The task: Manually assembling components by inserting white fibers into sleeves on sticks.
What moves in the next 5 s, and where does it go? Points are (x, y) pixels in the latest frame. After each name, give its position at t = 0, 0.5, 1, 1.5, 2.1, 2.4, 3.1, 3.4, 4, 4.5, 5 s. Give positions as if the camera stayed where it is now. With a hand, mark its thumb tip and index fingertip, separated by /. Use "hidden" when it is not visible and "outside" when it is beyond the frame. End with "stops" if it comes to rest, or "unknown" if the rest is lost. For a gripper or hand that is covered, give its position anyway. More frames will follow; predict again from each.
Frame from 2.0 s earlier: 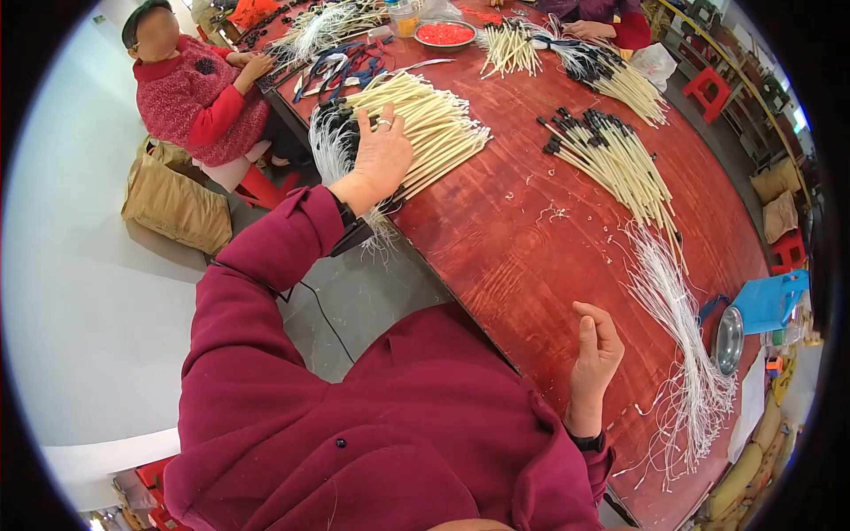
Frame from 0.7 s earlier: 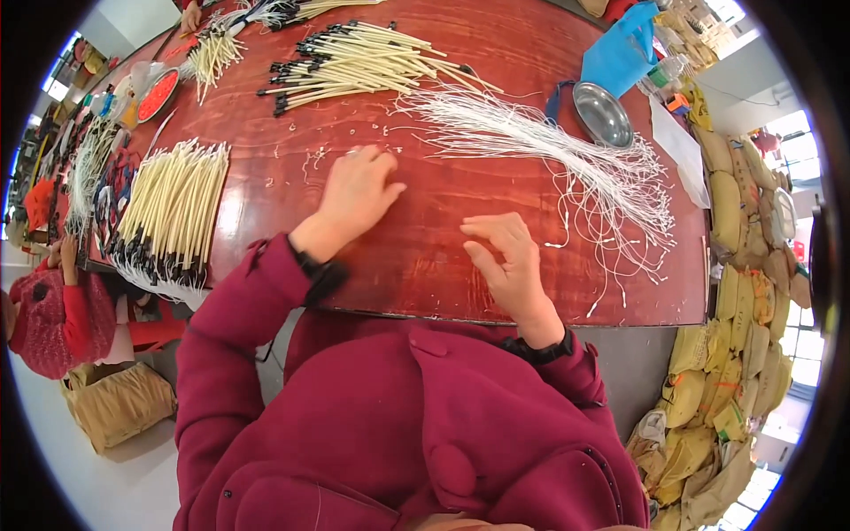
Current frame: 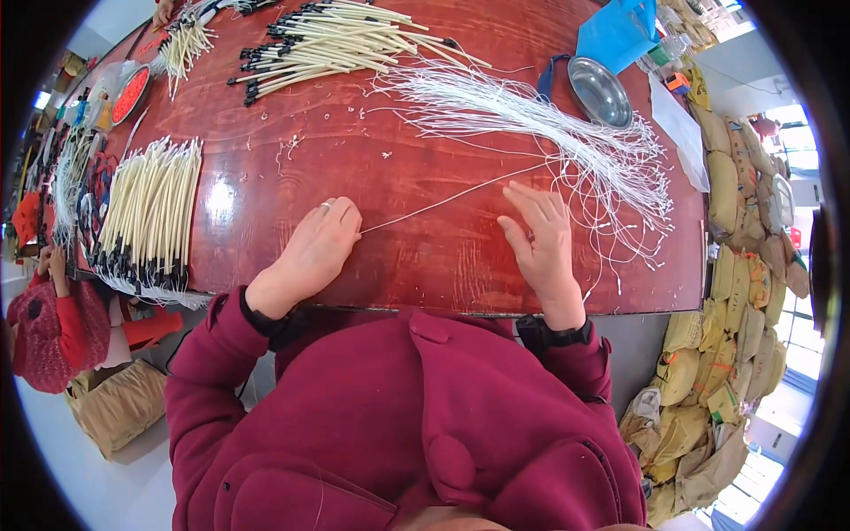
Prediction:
white fiber: (491, 182) (465, 195) (466, 222) (459, 222) (458, 223) (467, 225) (454, 222) (455, 235) stops
cream stick with black tip: hidden hidden hidden hidden hidden hidden hidden hidden (438, 49) (438, 49) (445, 32)
pile of cream sticks with black tips: (329, 44) (329, 44) (329, 44) (329, 44) (329, 44) (329, 44) (329, 44) (346, 43) (318, 70) (295, 74) (302, 81)
left hand: (356, 238)/(353, 231) (332, 232)/(328, 227) (331, 213)/(325, 203) (342, 238)/(337, 233) (330, 193)/(316, 174) (400, 148)/(396, 136) (287, 126)/(278, 115) (378, 21)/(370, 2) (356, 49)/(354, 37) (424, 45)/(411, 36) (470, 30)/(468, 25)
right hand: (503, 219)/(508, 192) (484, 223)/(503, 178) (497, 249)/(517, 209) (498, 247)/(515, 211) (510, 253)/(517, 225) (511, 253)/(517, 225) (509, 251)/(513, 225) stops

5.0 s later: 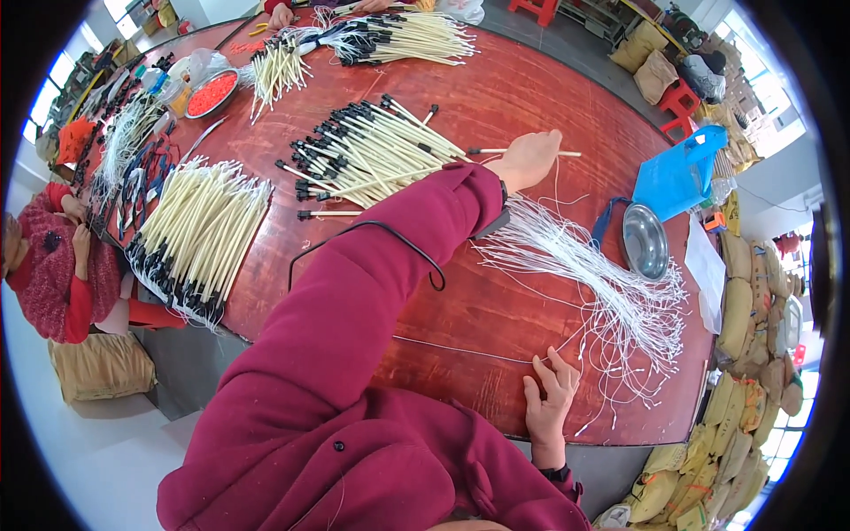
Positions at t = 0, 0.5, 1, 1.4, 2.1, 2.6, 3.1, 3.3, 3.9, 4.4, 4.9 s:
white fiber: (485, 354) (481, 356) (477, 350) (475, 351) (474, 350) (469, 370) (519, 336) (349, 311) (313, 358) (358, 401) (358, 401)
cream stick with black tip: (525, 153) (522, 175) (282, 316) (294, 323) (299, 324) (421, 326) (422, 328) (441, 349) (464, 401) stops
white fiber: hidden hidden hidden hidden hidden hidden hidden hidden (518, 284) (513, 289) (501, 311)
left hand: (547, 155)/(546, 149) (562, 199)/(558, 192) (313, 315)/(315, 309) (328, 324)/(329, 318) (331, 325)/(334, 318) (451, 354)/(453, 345) (359, 319)/(361, 308) (274, 266)/(273, 265) (408, 393)/(413, 380) (446, 258)/(447, 234) (423, 284)/(417, 283)
right hand: (526, 382)/(535, 362) (530, 378)/(537, 359) (532, 371)/(541, 350) (533, 372)/(541, 352) (533, 372)/(541, 351) (471, 379)/(497, 336) (460, 347)/(461, 334) (478, 365)/(480, 361) (522, 348)/(545, 312) (509, 329)/(535, 289) (511, 352)/(530, 316)

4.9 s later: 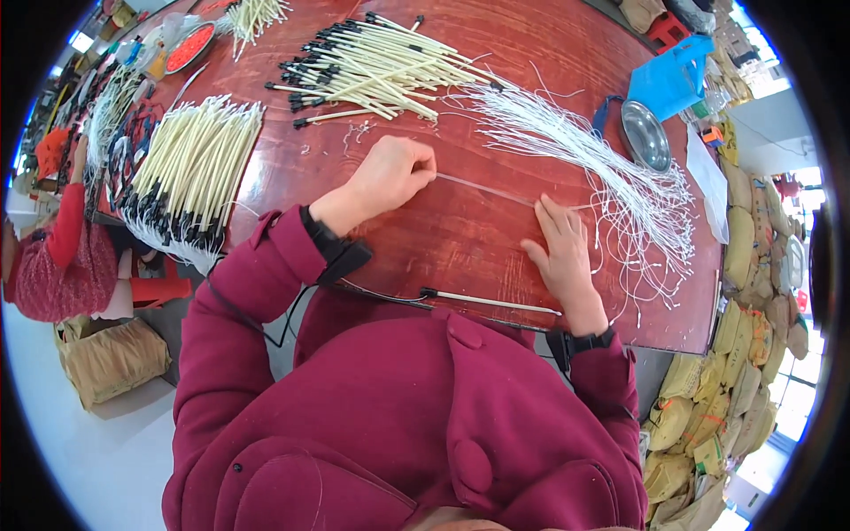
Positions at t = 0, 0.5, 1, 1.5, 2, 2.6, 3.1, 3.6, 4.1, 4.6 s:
white fiber: (511, 198) (494, 225) (493, 224) (492, 222) (491, 222) (498, 220) (520, 221) (367, 205) (379, 283) (379, 283)
cream stick with black tip: hidden hidden (365, 88) (281, 203) (289, 203) (378, 193) (432, 201) (484, 242) (499, 290) (490, 305)
left hand: (430, 173)/(422, 173) (373, 148)/(372, 135) (388, 90)/(401, 86) (329, 200)/(336, 189) (338, 200)/(343, 192) (423, 213)/(424, 207) (382, 192)/(381, 154) (248, 179)/(249, 177) (450, 282)/(461, 258) (494, 234)/(508, 221)
right hand: (527, 243)/(541, 203) (546, 265)/(556, 240) unknown

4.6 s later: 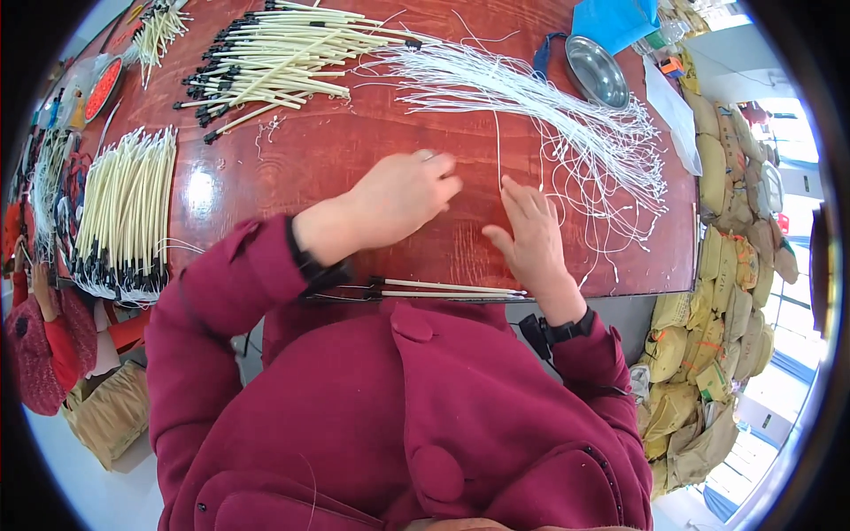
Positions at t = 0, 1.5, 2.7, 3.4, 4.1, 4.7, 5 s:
white fiber: (498, 149) (446, 183) (451, 181) (449, 179) (472, 195) (314, 209) (314, 234)
cream stick with black tip: hidden hidden (233, 226) (256, 226) (384, 188) (394, 212) (450, 257)
left hand: (438, 206)/(450, 190) (315, 112)/(298, 106) (284, 205)/(288, 195) (305, 207)/(309, 197) (434, 218)/(435, 200) (283, 182)/(282, 182) (146, 223)/(143, 224)
right hand: (484, 230)/(505, 188) (476, 237)/(499, 172) (474, 230)/(502, 171) (472, 231)/(500, 172) (461, 237)/(487, 173) (444, 208)/(440, 200) (493, 262)/(497, 250)

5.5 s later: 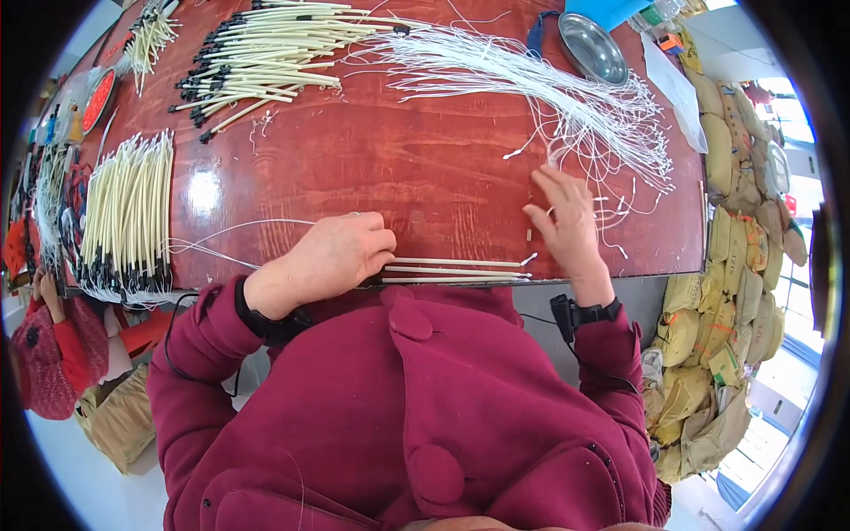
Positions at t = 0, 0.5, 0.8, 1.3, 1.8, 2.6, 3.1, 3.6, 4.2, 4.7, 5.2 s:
white fiber: (286, 220) (338, 228) stops
white fiber: hidden (486, 90) (477, 119) (452, 150) (440, 166) (437, 167) (437, 165) (435, 165) (432, 168) (453, 157) (279, 173)
cream stick with black tip: hidden hidden hidden hidden hidden (276, 64) (227, 199) (233, 203) (273, 186) (350, 159) (392, 185)
left hand: (378, 264)/(385, 248) (401, 101)/(395, 93) (383, 163)/(382, 160) (343, 202)/(340, 200) (297, 169)/(297, 161) (311, 64)/(320, 59) (280, 178)/(284, 170) (282, 186)/(286, 176) (325, 174)/(329, 172) (323, 158)/(311, 127) (202, 159)/(199, 160)
right hand: (528, 206)/(536, 178) (541, 189)/(549, 155) (518, 186)/(523, 145) (481, 175)/(481, 132) (496, 196)/(498, 162) (493, 196)/(499, 162) (488, 196)/(498, 160) (490, 195)/(498, 161) (478, 208)/(484, 163) (464, 190)/(474, 133) (459, 184)/(461, 180)

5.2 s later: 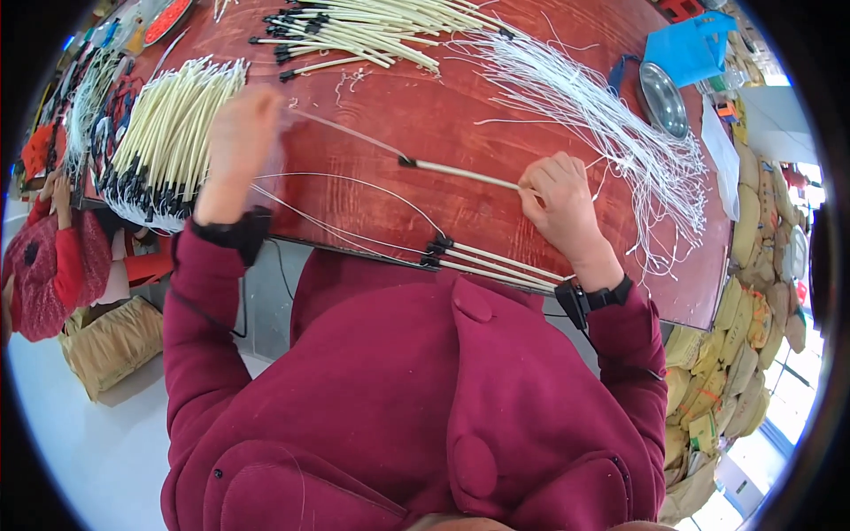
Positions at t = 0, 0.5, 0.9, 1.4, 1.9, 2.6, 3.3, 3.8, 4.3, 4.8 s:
white fiber: (352, 133) (384, 213) (316, 191) (389, 201) (389, 201) (389, 201) (389, 201) (389, 201) (389, 201) hidden
cream stick with black tip: (467, 174) (498, 237) (499, 259) stops
white fiber: hidden hidden (516, 147) (525, 145) (508, 173) (495, 175) (496, 172) (497, 171) (498, 170) (517, 175)
cream stick with black tip: hidden hidden hidden hidden hidden (378, 55) (407, 54) (287, 171) (294, 176) (432, 155)
left hand: (277, 97)/(271, 98) (400, 189)/(399, 169) (435, 238)/(442, 224) (443, 149)/(442, 139) (407, 176)/(409, 171) (404, 67)/(406, 51) (431, 67)/(439, 63) (324, 162)/(326, 156) (332, 166)/(334, 160) (478, 177)/(479, 170)
right hand: (524, 191)/(528, 187) (559, 242)/(563, 232) (597, 188)/(602, 162) (585, 215)/(590, 187) (516, 222)/(531, 170) (529, 231)/(546, 182) (532, 223)/(549, 181) (532, 220)/(548, 181) (530, 219)/(548, 180) (500, 228)/(520, 168)

